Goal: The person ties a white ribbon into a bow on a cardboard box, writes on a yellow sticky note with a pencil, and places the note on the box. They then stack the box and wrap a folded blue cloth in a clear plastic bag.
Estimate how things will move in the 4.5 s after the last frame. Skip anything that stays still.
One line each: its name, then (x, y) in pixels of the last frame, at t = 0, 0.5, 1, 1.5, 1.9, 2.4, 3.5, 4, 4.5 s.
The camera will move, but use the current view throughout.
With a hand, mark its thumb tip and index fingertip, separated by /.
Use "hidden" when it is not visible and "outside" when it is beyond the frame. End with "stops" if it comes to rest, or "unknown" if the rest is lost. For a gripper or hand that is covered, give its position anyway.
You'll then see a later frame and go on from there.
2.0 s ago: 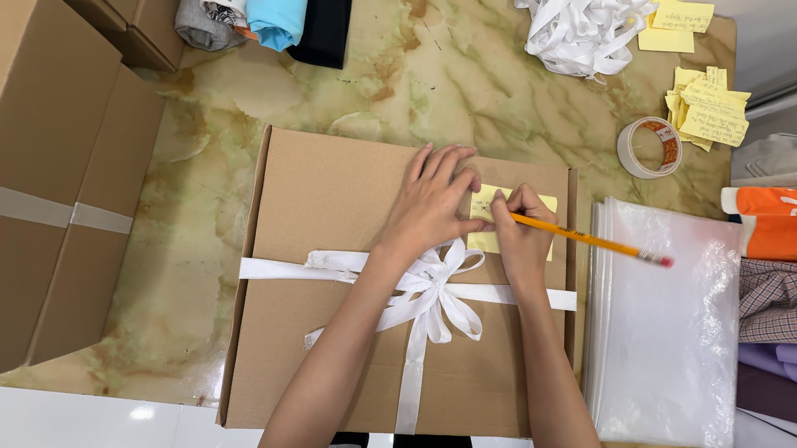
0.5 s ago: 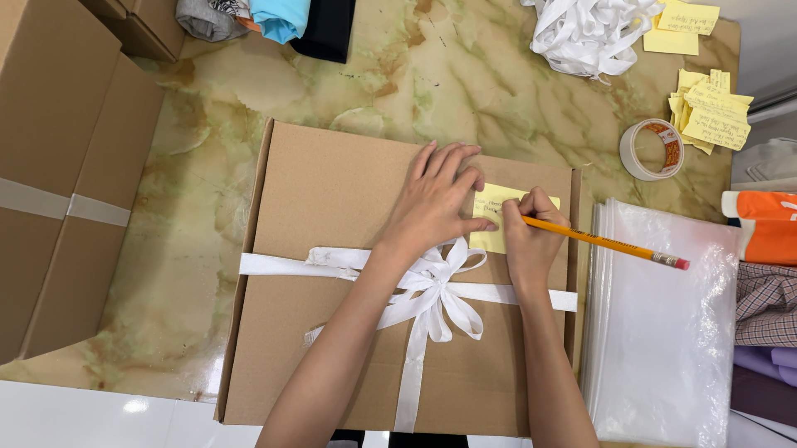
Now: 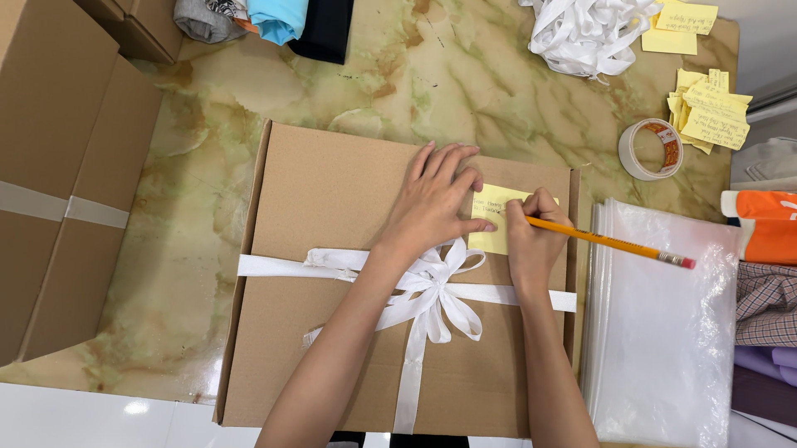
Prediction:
yellow pencil: (603, 240) (606, 242) (610, 241) (610, 244) (609, 247) (613, 252) (624, 255) stops
right hand: (516, 208)/(525, 227) (522, 203)/(528, 225) (523, 207)/(531, 229) (526, 210)/(533, 230) (526, 207)/(531, 227) (533, 201)/(540, 228) (539, 211)/(548, 233) (540, 211)/(545, 234) (545, 212)/(551, 232)

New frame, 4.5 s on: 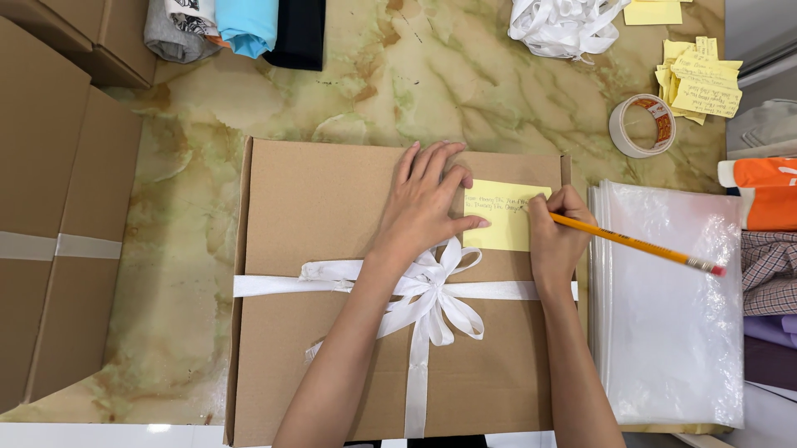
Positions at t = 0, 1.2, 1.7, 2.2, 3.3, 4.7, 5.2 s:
yellow pencil: (626, 241) (630, 245) (631, 246) (635, 247) (657, 274) (665, 170) (673, 168)
yellow sticky note: (507, 217) (507, 219) (506, 219) (507, 218) (508, 218) (507, 191) (509, 200)
left hand: (480, 226)/(464, 189) (483, 230)/(464, 191) (482, 229)/(463, 189) (481, 227)/(463, 188) (480, 228)/(465, 187) (488, 202)/(472, 167) (478, 200)/(475, 172)
right hand: (540, 202)/(547, 222) (545, 203)/(551, 226) (550, 208)/(554, 226) (552, 210)/(557, 226) (587, 196)/(596, 220) (625, 154)/(612, 170) (554, 191)/(569, 141)

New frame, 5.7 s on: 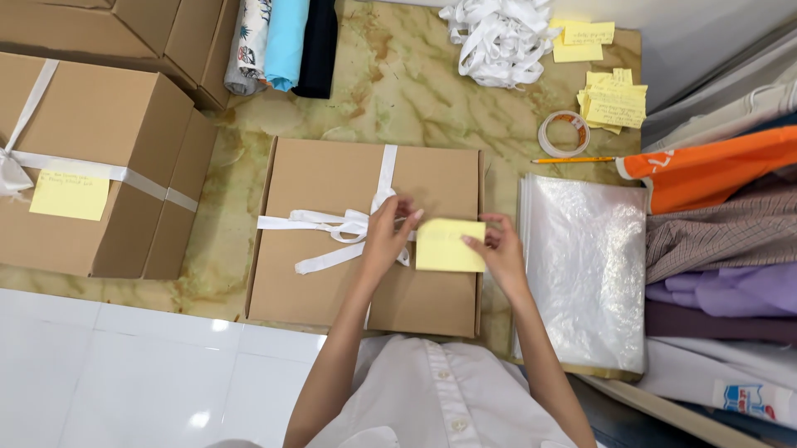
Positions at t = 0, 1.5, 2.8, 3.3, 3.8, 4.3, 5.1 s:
yellow sticky note: (451, 245) (448, 263) stops
left hand: (421, 214)/(412, 200) (433, 230)/(424, 230) (429, 237)/(420, 229) (430, 238)/(419, 231) (429, 238)/(419, 230) (422, 228)/(415, 224) (440, 259)/(427, 236)
right hand: (462, 240)/(480, 217) (463, 261)/(456, 250) (463, 259)/(457, 250) (464, 258)/(473, 254) (433, 262)/(435, 240) (475, 259)/(476, 247) (457, 262)/(459, 243)

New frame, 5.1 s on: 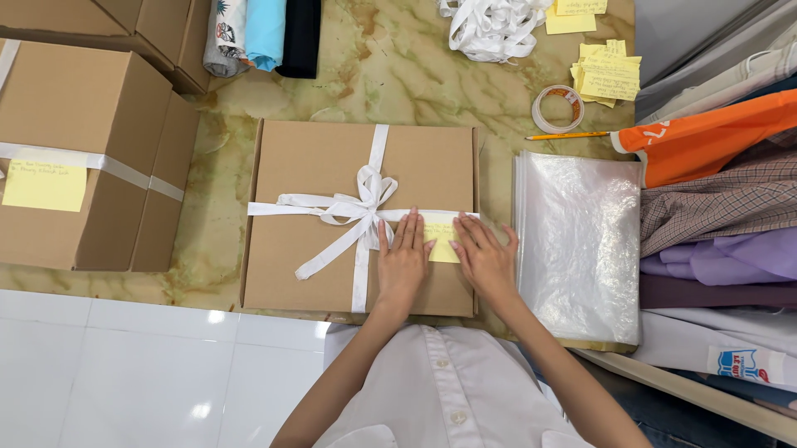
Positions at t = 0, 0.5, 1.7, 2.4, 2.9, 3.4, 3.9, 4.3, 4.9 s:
yellow sticky note: (441, 240) (441, 240) (443, 240) (427, 249) (358, 266) (129, 312) outside outside outside
cardboard box with white ribbon bow: (362, 214) (362, 214) (362, 215) (359, 220) (298, 197) (135, 201) (15, 151) (8, 130) (49, 132)
left hand: (434, 240)/(421, 217) (420, 235)/(413, 218) (357, 220)/(356, 206) (225, 182)/(252, 200) (92, 149)/(170, 160) outside outside outside outside
right hand: (451, 242)/(453, 222) (458, 240)/(457, 224) (484, 218)/(473, 225) (437, 221)/(443, 225) (375, 239)/(412, 234) (41, 300)/(191, 263) outside/(61, 166) outside/(22, 146) (41, 140)/(88, 154)

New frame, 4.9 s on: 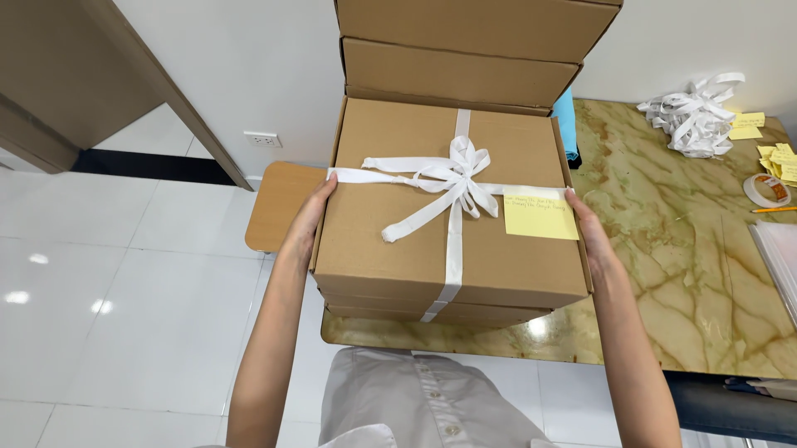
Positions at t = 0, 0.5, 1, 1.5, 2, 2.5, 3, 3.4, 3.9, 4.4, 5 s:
cardboard box with white ribbon bow: (451, 195) (449, 198) (455, 200) (418, 202) stops
clear plastic bag: hidden hidden hidden hidden outside outside outside (692, 240) (607, 257) (605, 239) (614, 238)
left hand: (339, 167)/(338, 169) (339, 172)/(338, 171) (413, 172)/(407, 162) (638, 203)/(632, 197) (730, 209)/(724, 208) (721, 209)/(714, 211) (721, 216)/(714, 218) (683, 221)/(643, 229) (586, 246)/(575, 242) (622, 252)/(612, 250) (576, 245)/(567, 242)
right hand: (564, 194)/(546, 207) (565, 192)/(543, 206) (569, 191)/(549, 197) (718, 257)/(678, 232) (774, 275)/(777, 268) (752, 279)/(754, 276) (765, 273)/(759, 276) (659, 226)/(647, 226) (626, 262)/(639, 251) (620, 247)/(617, 248) (637, 246)/(633, 243)

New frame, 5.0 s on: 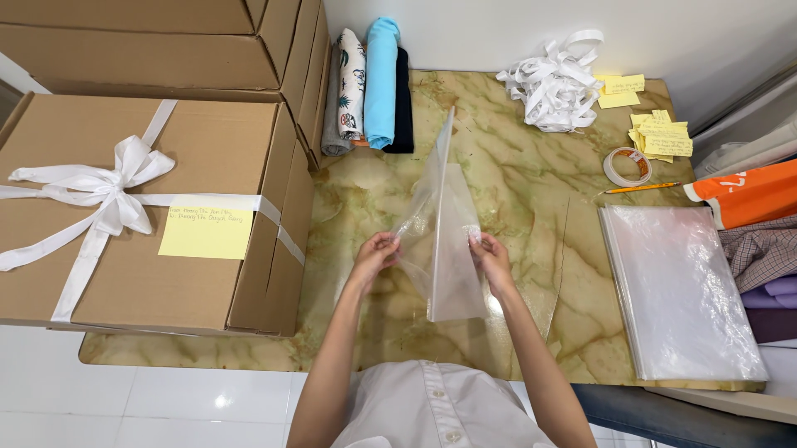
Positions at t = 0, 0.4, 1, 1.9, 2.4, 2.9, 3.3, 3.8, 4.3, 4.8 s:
clear plastic bag: (438, 230) (436, 230) (424, 239) (409, 244) (417, 248) (426, 242) stops
rolled light blue cloth: (381, 82) (381, 82) (381, 82) (381, 82) (381, 82) (381, 82) (383, 75) (385, 78) (396, 135) (459, 185)
left hand: (401, 239)/(398, 236) (375, 206)/(386, 209) (439, 235)/(443, 240) (335, 232)/(327, 199) (415, 242)/(402, 227) (402, 217)/(384, 212) (382, 114)/(380, 141) (386, 128)/(386, 140) (411, 188)/(411, 201) (443, 200)/(419, 197)
right hand: (470, 237)/(472, 233) (477, 230)/(479, 228) (435, 255)/(435, 244) (500, 237)/(504, 241) (516, 234)/(521, 234) (512, 215)/(517, 213) (509, 210)/(513, 212) (508, 196)/(525, 192) (379, 138)/(394, 148) (446, 186)/(456, 194)

